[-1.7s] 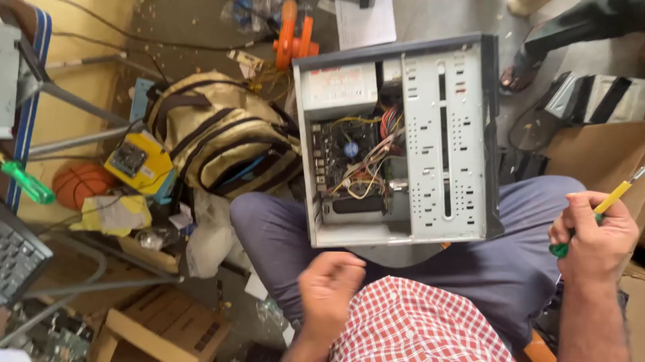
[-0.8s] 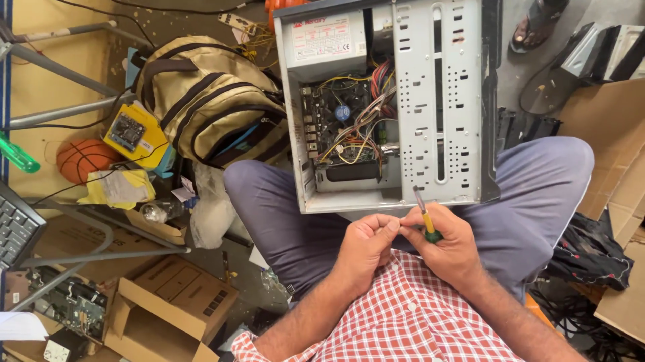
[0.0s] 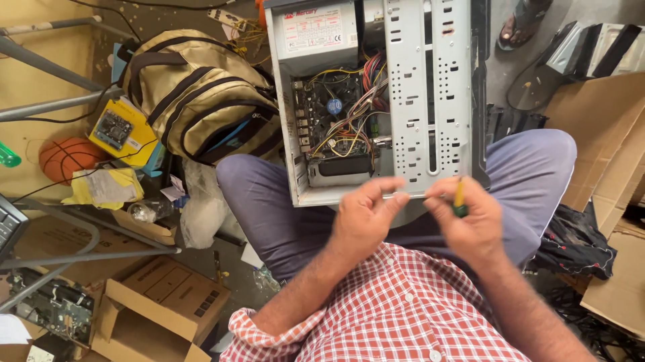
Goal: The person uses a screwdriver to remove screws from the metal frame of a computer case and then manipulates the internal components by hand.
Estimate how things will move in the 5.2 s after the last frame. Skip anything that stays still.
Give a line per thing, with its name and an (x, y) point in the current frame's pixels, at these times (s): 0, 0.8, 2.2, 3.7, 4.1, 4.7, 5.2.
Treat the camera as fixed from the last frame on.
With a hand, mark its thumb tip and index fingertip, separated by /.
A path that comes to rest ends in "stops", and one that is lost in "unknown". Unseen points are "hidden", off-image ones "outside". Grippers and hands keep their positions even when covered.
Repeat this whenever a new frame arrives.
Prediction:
green screwdriver handle: (461, 210) (490, 151) (476, 143) (631, 161) (570, 181) (548, 165) outside
yellow-sleeved screwdriver shaft: (461, 191) (474, 116) (448, 117) (533, 135) (495, 163) (480, 155) (562, 235)
left hand: (403, 197)/(407, 193) (385, 155)/(387, 132) (384, 154)/(386, 138) (384, 154)/(385, 139) (383, 153)/(386, 137) (382, 151)/(384, 136) (383, 151)/(385, 126)
right hand: (429, 200)/(433, 194) (468, 145)/(468, 134) (458, 140)/(468, 136) (598, 172)/(615, 151) (536, 176)/(615, 170) (517, 164)/(583, 154) outside

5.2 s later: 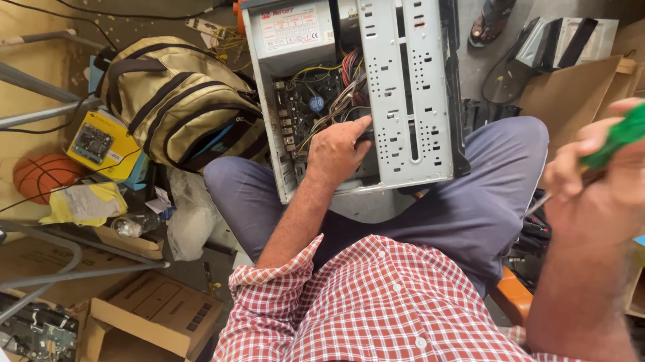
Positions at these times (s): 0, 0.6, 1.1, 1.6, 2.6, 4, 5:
green screwdriver handle: (617, 141) (395, 222) (293, 185) (341, 170) (337, 168) (486, 145) (489, 117)
yellow-sleeved screwdriver shaft: (542, 201) (541, 163) (539, 130) (457, 125) (410, 154) (438, 185) (451, 124)
left hand: (370, 143)/(369, 118) (387, 226)/(381, 190) (292, 175)/(296, 174) (339, 157)/(343, 167) (326, 159)/(339, 160) (387, 162)/(367, 139) (373, 141)/(374, 125)
right hand: outside/(611, 134) (421, 240)/(406, 218) (585, 85)/(574, 93) (524, 109)/(511, 108) (456, 150)/(447, 145) (461, 171)/(523, 121) (467, 126)/(512, 102)

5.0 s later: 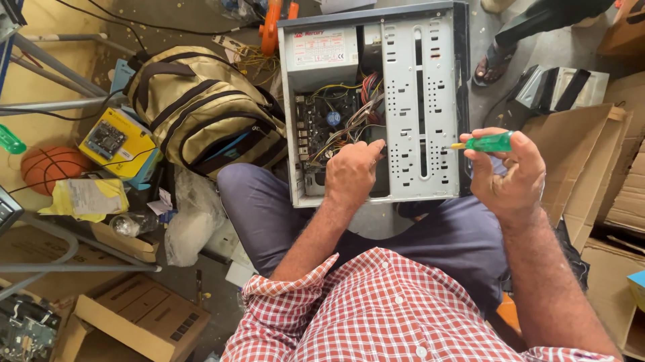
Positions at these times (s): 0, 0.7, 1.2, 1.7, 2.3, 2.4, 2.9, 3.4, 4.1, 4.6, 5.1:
green screwdriver handle: (491, 143) (493, 142) (503, 141) (562, 134) (550, 135) (548, 136) (540, 141) (535, 142) (499, 134) (499, 129) (501, 134)
yellow-sleeved screwdriver shaft: (456, 147) (456, 145) (461, 144) (465, 157) (459, 162) (457, 162) (454, 161) (455, 159) (462, 138) (461, 136) (459, 142)
small metal screw: hidden hidden hidden (422, 167) (417, 173) (417, 174) (418, 171) (424, 167) hidden hidden (443, 144)
left hand: (379, 157)/(381, 143) (378, 155)/(382, 142) (375, 157)/(377, 134) (411, 179)/(411, 158) (409, 176)/(411, 174) (411, 176)/(411, 175) (413, 175)/(412, 171) (420, 170)/(419, 165) (437, 145)/(443, 138) (437, 145)/(442, 138) (387, 147)/(380, 132)
right hand: (470, 150)/(514, 130) (471, 148)/(515, 131) (478, 147)/(532, 132) (513, 154)/(612, 138) (506, 155)/(609, 130) (503, 157)/(607, 131) (495, 152)/(585, 134) (502, 156)/(579, 134) (477, 141)/(520, 124) (479, 134)/(521, 118) (480, 140)/(525, 123)

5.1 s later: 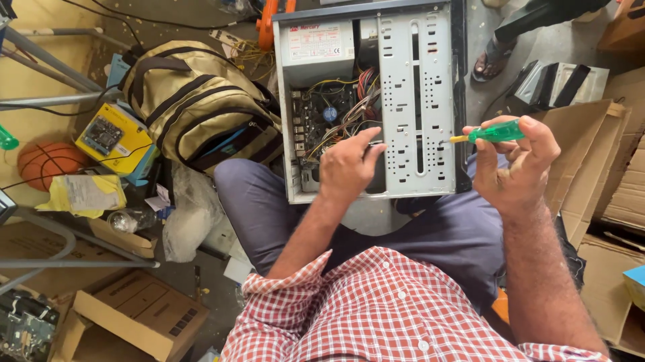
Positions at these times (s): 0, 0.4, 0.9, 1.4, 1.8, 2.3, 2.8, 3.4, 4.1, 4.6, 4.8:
green screwdriver handle: (498, 132) (496, 134) (496, 137) (487, 134) (499, 134) (492, 125) (473, 148) (478, 146) (493, 132) (489, 139) (486, 139)
yellow-sleeved screwdriver shaft: (457, 140) (455, 141) (456, 143) (453, 144) (455, 143) (447, 142) (434, 149) (437, 149) stops
small metal screw: (440, 142) (439, 143) (440, 146) (440, 148) (436, 148) (429, 149) (419, 151) stops
left hand: (384, 144)/(377, 129) (376, 158)/(374, 139) (376, 154)/(371, 142) (376, 154)/(372, 143) (375, 156)/(371, 144) (371, 158)/(366, 150) (366, 156)/(361, 152) stops
right hand: (477, 138)/(522, 121) (476, 140)/(518, 124) (475, 142)/(518, 126) (472, 140)/(509, 124) (480, 138)/(533, 128) (496, 130)/(527, 119) (459, 159)/(501, 140) (465, 154)/(510, 132) (479, 145)/(525, 131) (477, 148)/(519, 126) (481, 147)/(512, 133)

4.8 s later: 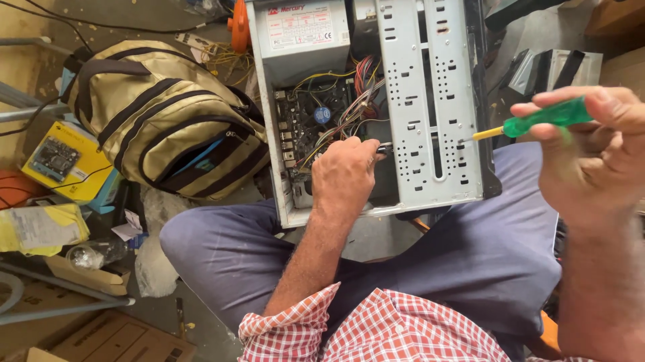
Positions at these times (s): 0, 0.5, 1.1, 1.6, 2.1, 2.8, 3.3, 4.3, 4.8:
green screwdriver handle: (549, 118) (545, 123) (564, 131) (540, 144) (543, 129) (539, 128) (521, 135) (589, 134) (486, 200)
yellow-sleeved screwdriver shaft: (485, 135) (483, 138) (486, 142) (481, 143) (480, 138) (479, 136) (472, 135) (499, 135) hidden
left hand: (381, 155)/(375, 148) (374, 156)/(372, 154) (375, 158)/(370, 155) (375, 156)/(374, 151) (371, 156)/(373, 152) (367, 155)/(371, 149) (378, 155)/(382, 139) (379, 152)/(380, 135) (383, 148)/(442, 147)
right hand: (540, 130)/(590, 107) (535, 132)/(594, 108) (561, 135)/(572, 132) (537, 139)/(570, 131) (543, 134)/(581, 116) (534, 130)/(567, 112) (516, 134)/(554, 116) (522, 133)/(558, 114) (459, 195)/(467, 182)

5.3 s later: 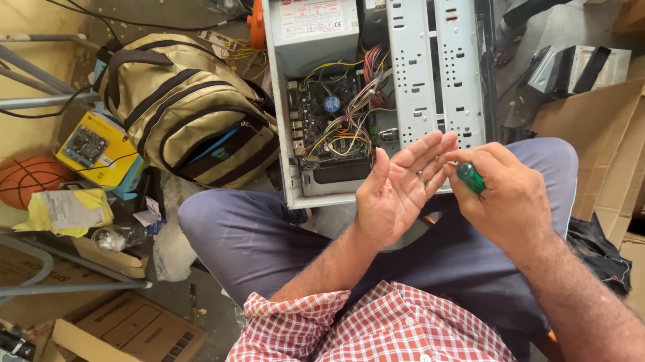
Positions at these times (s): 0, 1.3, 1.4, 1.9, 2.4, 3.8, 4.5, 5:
green screwdriver handle: (471, 177) (571, 194) (573, 193) (562, 206) (556, 204) (577, 187) (572, 175) (562, 171)
yellow-sleeved screwdriver shaft: hidden (474, 204) (474, 189) (459, 176) (453, 177) (467, 174) (461, 154) (451, 153)
small metal screw: (419, 173) hidden hidden (420, 166) (417, 166) (424, 168) (422, 143) (417, 145)
left hand: (376, 148)/(438, 135) (418, 167)/(428, 174) (410, 163)/(422, 172) (407, 161)/(418, 167) (406, 160)/(418, 166) (421, 171)/(418, 164) (426, 148)/(412, 141) (427, 150)/(414, 139)
right hand: (449, 170)/(452, 156) (530, 197)/(541, 158) (538, 196)/(544, 156) (523, 206)/(623, 190) (517, 201)/(605, 187) (546, 192)/(559, 160) (527, 174)/(627, 149) (514, 166)/(607, 143)

